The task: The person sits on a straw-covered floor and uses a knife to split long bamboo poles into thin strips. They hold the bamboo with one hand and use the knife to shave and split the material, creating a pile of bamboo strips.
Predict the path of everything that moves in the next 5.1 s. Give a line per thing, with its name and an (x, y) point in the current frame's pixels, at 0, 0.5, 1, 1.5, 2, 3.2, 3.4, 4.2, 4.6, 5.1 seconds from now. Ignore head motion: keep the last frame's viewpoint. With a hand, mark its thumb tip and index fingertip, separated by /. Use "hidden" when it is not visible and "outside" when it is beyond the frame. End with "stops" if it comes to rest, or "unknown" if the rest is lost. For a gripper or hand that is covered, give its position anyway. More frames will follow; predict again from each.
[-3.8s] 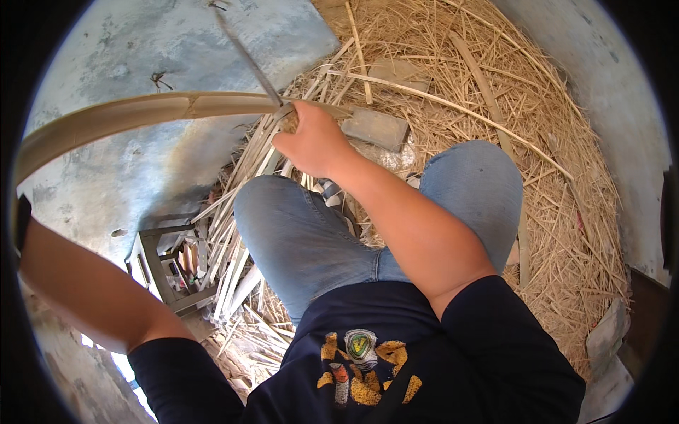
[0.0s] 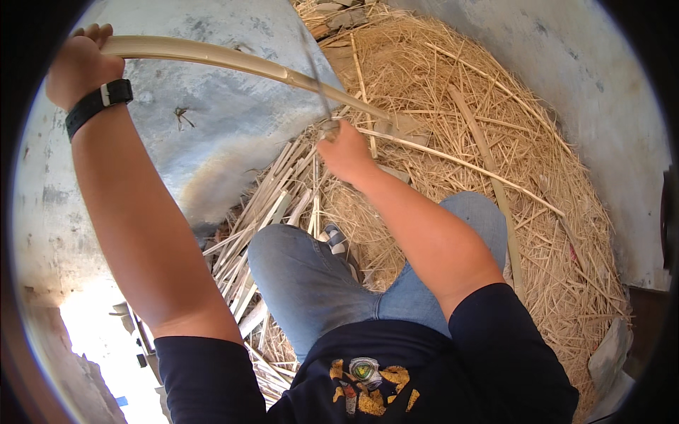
long knife: (321, 93) (321, 111) (280, 94) (301, 99) (333, 96) (295, 86) (340, 103) (319, 102) (307, 93) (268, 112)
long split bamboo strip: (239, 61) (235, 77) (225, 76) (230, 80) (237, 68) (244, 70) (245, 70) (241, 91) (236, 83) (236, 94)
right hand: (319, 141)/(324, 134) (316, 149)/(322, 135) (303, 151)/(306, 133) (320, 154)/(323, 142) (330, 145)/(335, 135) (310, 145)/(315, 132) (334, 150)/(340, 141) (323, 154)/(330, 144) (314, 148)/(318, 137) (292, 169)/(297, 155)

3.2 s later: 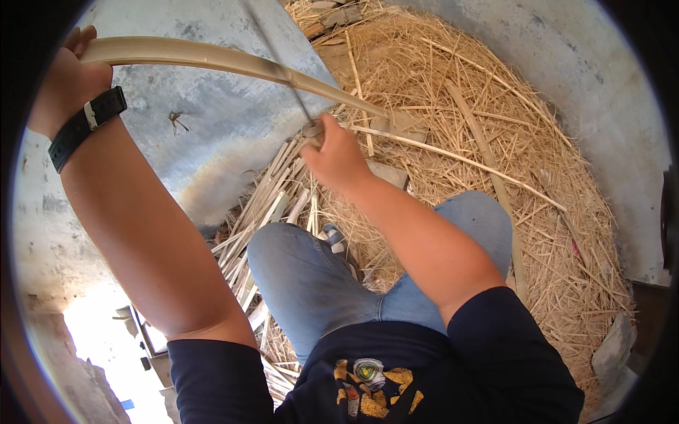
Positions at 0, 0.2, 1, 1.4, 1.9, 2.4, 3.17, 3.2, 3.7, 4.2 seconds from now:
long knife: (291, 85) (338, 101) (316, 101) (303, 92) (264, 112) (269, 108) (287, 107) (277, 110) (293, 136) (257, 127)
long split bamboo strip: (238, 70) (239, 71) (235, 92) (229, 85) (231, 94) (226, 92) (232, 99) (231, 99) (228, 104) (221, 116)
right hand: (307, 144)/(312, 131) (332, 149)/(338, 139) (321, 153)/(328, 143) (311, 147)/(315, 136) (289, 169)/(294, 154) (297, 159)/(299, 145) (304, 162)/(308, 149) (299, 164)/(302, 150) (300, 171)/(301, 159) (285, 173)/(289, 159)

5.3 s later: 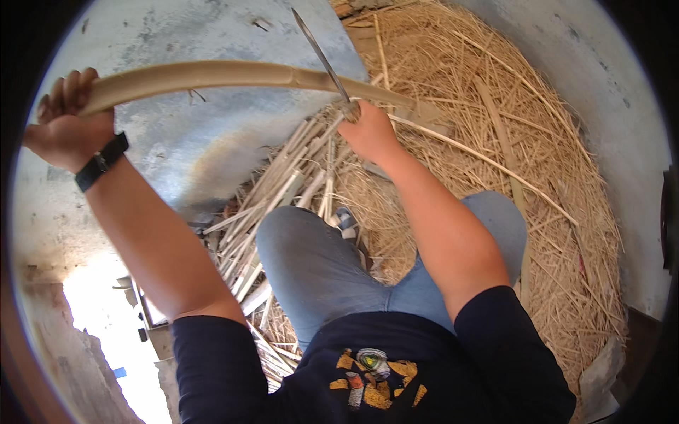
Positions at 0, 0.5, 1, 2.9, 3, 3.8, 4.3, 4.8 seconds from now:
long knife: (332, 74) (407, 59) (412, 30) (471, 83) (465, 82) (461, 87) (447, 85) (444, 84)
long split bamboo strip: (244, 73) (178, 222) (165, 325) hidden hidden (239, 301) (239, 296) (253, 281)
right hand: (346, 122)/(352, 108) (386, 91)/(395, 91) (391, 68)/(402, 69) (462, 106)/(468, 112) (463, 106)/(470, 114) (462, 109)/(469, 113) (450, 109)/(457, 112) (449, 109)/(456, 115)

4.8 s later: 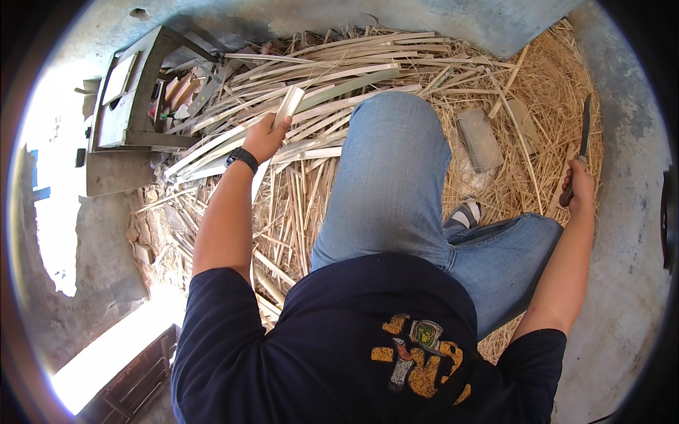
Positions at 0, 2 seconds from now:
long knife: (584, 146) (597, 164)
right hand: (570, 160)/(571, 168) (580, 171)/(581, 171)

